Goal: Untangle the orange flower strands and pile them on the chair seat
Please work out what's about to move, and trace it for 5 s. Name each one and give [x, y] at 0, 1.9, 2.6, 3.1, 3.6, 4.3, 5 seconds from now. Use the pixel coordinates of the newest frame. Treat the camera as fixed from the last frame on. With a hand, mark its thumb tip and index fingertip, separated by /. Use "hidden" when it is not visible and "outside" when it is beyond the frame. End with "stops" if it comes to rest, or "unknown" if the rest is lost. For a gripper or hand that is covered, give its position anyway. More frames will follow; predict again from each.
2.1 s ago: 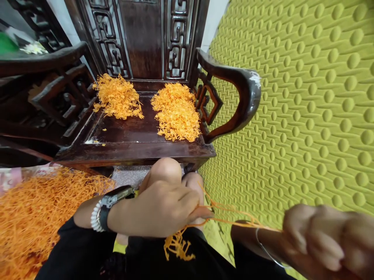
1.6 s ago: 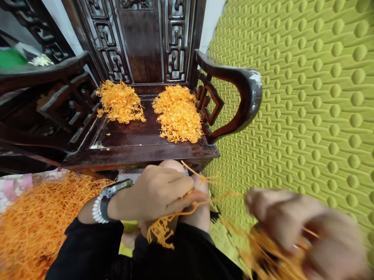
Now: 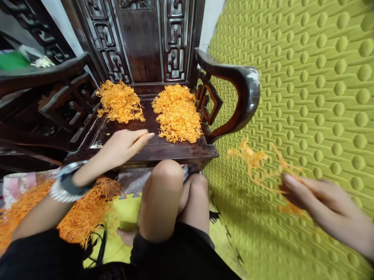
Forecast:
tangled bunch of orange flower strands: [269, 173] [246, 184] [224, 177] [250, 185] [280, 194] [254, 182] [232, 172]
left hand: [152, 138]/[141, 149] [168, 128]/[164, 124] [174, 147]/[184, 122] [155, 149]/[152, 162] [170, 135]/[169, 125] [135, 117]/[132, 120] [209, 167]/[214, 168]
right hand: [286, 183]/[303, 208] [258, 167]/[270, 189] [225, 173]/[238, 189] unknown

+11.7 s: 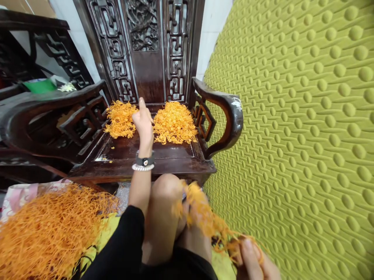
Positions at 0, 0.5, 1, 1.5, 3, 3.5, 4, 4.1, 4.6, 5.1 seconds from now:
tangled bunch of orange flower strands: [209, 219] [220, 190] [227, 207] [230, 205] hidden [227, 191] [216, 188] [206, 190] [190, 186] [227, 201]
left hand: [147, 100]/[153, 124] [201, 143]/[205, 139] [216, 217]/[214, 206] [209, 189]/[210, 187] [157, 133]/[160, 140] [184, 133]/[181, 140] [197, 135]/[185, 160] [201, 144]/[190, 169] [188, 136]/[184, 162] [172, 107]/[172, 121]
right hand: [238, 234]/[236, 258] [247, 196]/[243, 217] [242, 204]/[236, 211] [259, 191]/[241, 170] unknown

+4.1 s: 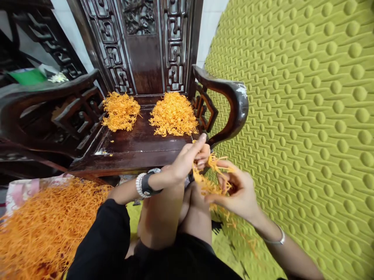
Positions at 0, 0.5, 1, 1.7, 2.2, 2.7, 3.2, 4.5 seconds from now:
tangled bunch of orange flower strands: [212, 179] [195, 176] [232, 190] [220, 176] [224, 209] [214, 183] [189, 151] [215, 164]
left hand: [206, 133]/[195, 159] [193, 125]/[188, 152] [173, 96]/[173, 112] [231, 171]/[231, 152] [205, 134]/[192, 154] [192, 119]/[187, 132] [181, 124]/[188, 133] [184, 116]/[182, 125]
right hand: [203, 188]/[210, 167] [188, 172]/[191, 178] [237, 170]/[235, 184] [223, 170]/[222, 176] [225, 190]/[225, 198] [216, 157]/[210, 162] [186, 133]/[186, 140] [212, 137]/[202, 135]

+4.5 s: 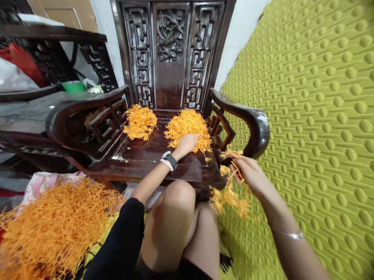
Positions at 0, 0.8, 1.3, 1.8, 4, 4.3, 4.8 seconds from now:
tangled bunch of orange flower strands: [230, 187] [208, 171] [242, 188] [227, 182] hidden [207, 159] [207, 166]
left hand: [200, 133]/[196, 141] [215, 137]/[202, 150] [201, 119]/[197, 129] unknown
right hand: [230, 159]/[218, 155] [211, 146]/[216, 160] [250, 160]/[247, 178] [232, 160]/[223, 167] unknown

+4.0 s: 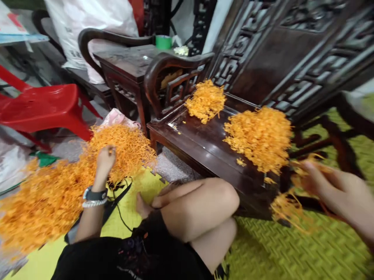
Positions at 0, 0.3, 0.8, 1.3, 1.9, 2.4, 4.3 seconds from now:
tangled bunch of orange flower strands: hidden [283, 187] [286, 198] [314, 216] [352, 242] [346, 262] hidden
left hand: [121, 148]/[118, 153] [127, 142]/[121, 137] [321, 184]/[308, 175] [273, 165]/[269, 159] outside/[365, 250] [373, 261]/[338, 258] outside

